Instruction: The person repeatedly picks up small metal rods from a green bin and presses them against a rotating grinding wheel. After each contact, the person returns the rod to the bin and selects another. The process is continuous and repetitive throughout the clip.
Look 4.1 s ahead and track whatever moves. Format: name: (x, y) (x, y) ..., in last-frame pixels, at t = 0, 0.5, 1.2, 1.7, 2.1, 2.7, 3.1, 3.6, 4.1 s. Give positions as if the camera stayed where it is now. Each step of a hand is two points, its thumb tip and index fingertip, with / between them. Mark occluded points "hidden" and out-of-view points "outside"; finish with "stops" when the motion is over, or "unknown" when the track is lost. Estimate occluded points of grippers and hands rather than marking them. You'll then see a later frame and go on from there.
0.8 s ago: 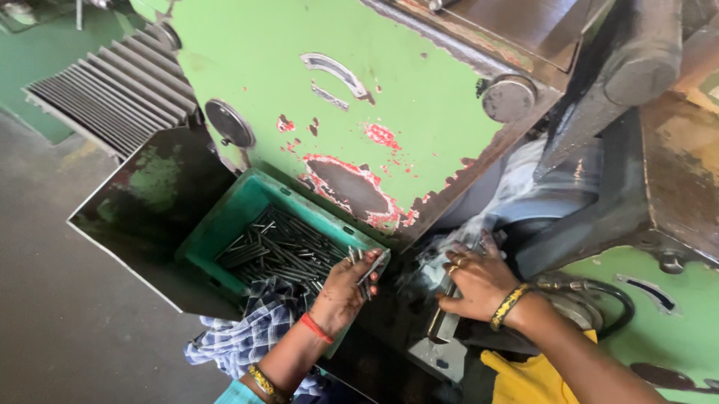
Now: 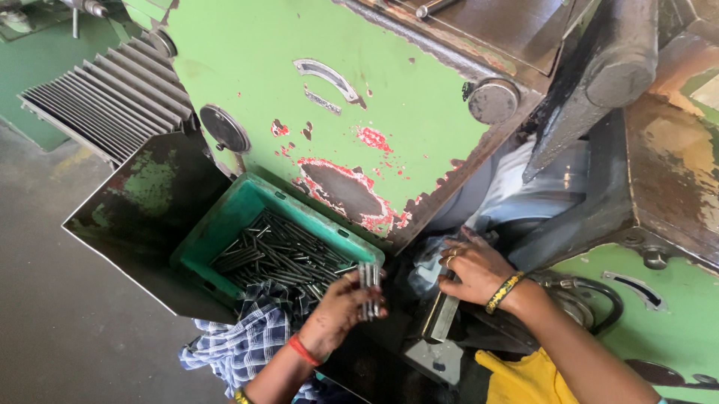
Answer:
bunch of small metal rods: (370, 291) (405, 303) (403, 266) (334, 255) (376, 281) (397, 299) (414, 294) (393, 266) (336, 246)
small metal rod: hidden hidden hidden hidden (416, 290) (426, 305) hidden hidden hidden
left hand: (373, 291)/(380, 275) (421, 309)/(421, 300) (408, 273)/(414, 269) (352, 257)/(340, 251) (398, 286)/(377, 288) (417, 304)/(414, 310) (429, 303)/(427, 301) (404, 268)/(410, 262) (344, 249)/(351, 234)
right hand: (440, 284)/(443, 265) (444, 274)/(440, 264) (425, 326)/(430, 255) (434, 301)/(444, 264) (438, 286)/(443, 268) (444, 276)/(449, 273) (445, 266)/(439, 259) (425, 324)/(428, 253) (436, 298)/(433, 242)

